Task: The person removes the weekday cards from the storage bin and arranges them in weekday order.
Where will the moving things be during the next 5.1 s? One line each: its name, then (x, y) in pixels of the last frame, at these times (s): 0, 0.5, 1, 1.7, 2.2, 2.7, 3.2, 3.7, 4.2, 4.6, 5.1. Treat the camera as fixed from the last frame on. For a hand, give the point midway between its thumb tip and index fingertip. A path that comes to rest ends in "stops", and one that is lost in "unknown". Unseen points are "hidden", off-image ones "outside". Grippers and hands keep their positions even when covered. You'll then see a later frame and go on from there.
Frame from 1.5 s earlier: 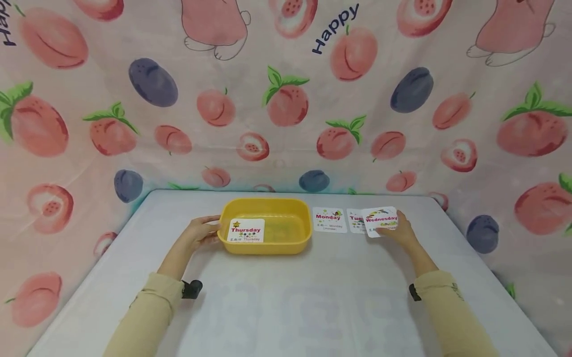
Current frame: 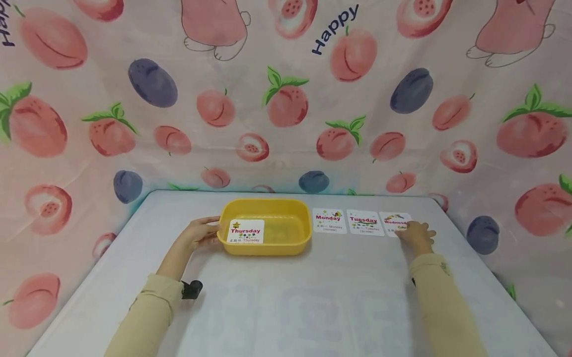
right hand: (404, 230) (407, 228) (401, 219) (379, 208) (353, 199) (321, 199) (293, 209) (279, 214) (270, 220) (267, 221) (265, 223)

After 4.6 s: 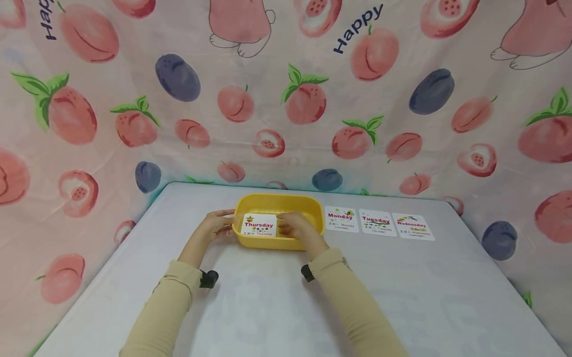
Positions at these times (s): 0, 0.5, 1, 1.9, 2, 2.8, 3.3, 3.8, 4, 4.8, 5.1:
Thursday card: (259, 226) (259, 225) (258, 223) (262, 219) (263, 219) (269, 211) (277, 209) (287, 209) (293, 210) (335, 232) (347, 240)
right hand: (280, 217) (277, 218) (276, 218) (281, 215) (281, 215) (288, 205) (295, 201) (306, 200) (311, 201) (352, 221) (363, 230)

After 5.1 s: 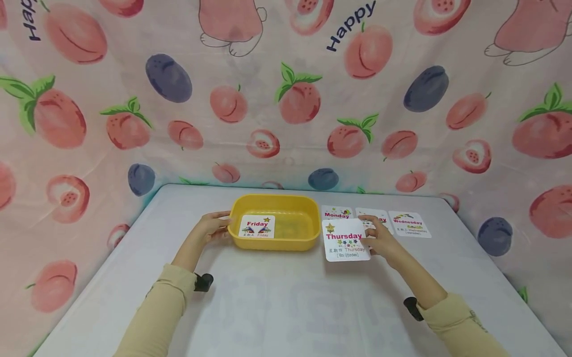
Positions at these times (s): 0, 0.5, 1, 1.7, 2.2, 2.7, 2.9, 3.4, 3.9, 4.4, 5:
right hand: (360, 228) (362, 236) (355, 241) (355, 243) (353, 234) (334, 223) (326, 217) (305, 210) (291, 212) (281, 216) (277, 215)

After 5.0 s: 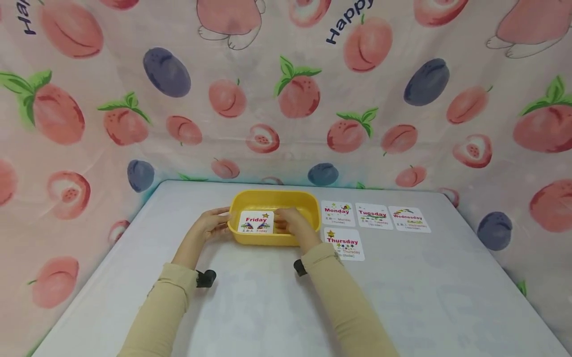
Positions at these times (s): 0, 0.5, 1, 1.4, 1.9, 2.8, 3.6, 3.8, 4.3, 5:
Friday card: (256, 221) (254, 222) (254, 220) (255, 221) (256, 218) (261, 208) (275, 207) (280, 208) (297, 213) (333, 223)
right hand: (277, 211) (273, 215) (272, 211) (277, 209) (279, 207) (276, 204) (293, 198) (298, 199) (315, 201) (352, 211)

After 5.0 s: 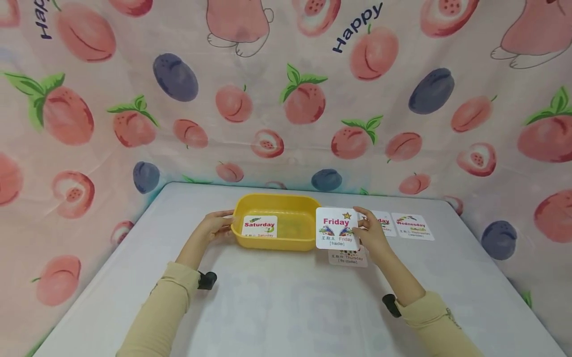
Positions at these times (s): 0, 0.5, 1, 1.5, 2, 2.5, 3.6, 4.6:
Friday card: (337, 228) (366, 236) (383, 242) (386, 248) (384, 251) stops
right hand: (355, 217) (384, 224) (392, 232) (393, 241) (389, 245) (389, 250) (353, 220) (294, 214)

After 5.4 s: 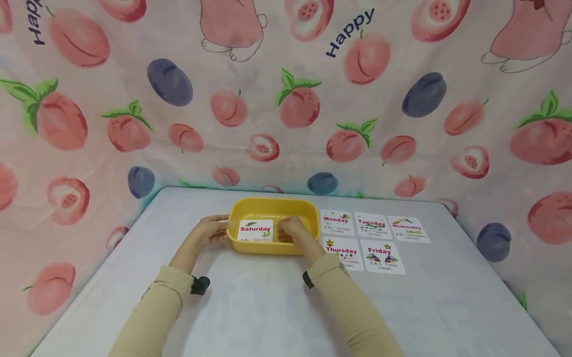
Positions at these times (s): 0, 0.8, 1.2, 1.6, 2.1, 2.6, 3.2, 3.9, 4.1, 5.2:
Saturday card: (256, 230) (254, 230) (253, 228) (253, 228) (256, 225) (258, 220) (261, 222) (276, 218) (280, 219) (317, 225)
right hand: (280, 224) (273, 222) (273, 222) (272, 224) (275, 219) (275, 214) (279, 214) (293, 208) (296, 208) (331, 209)

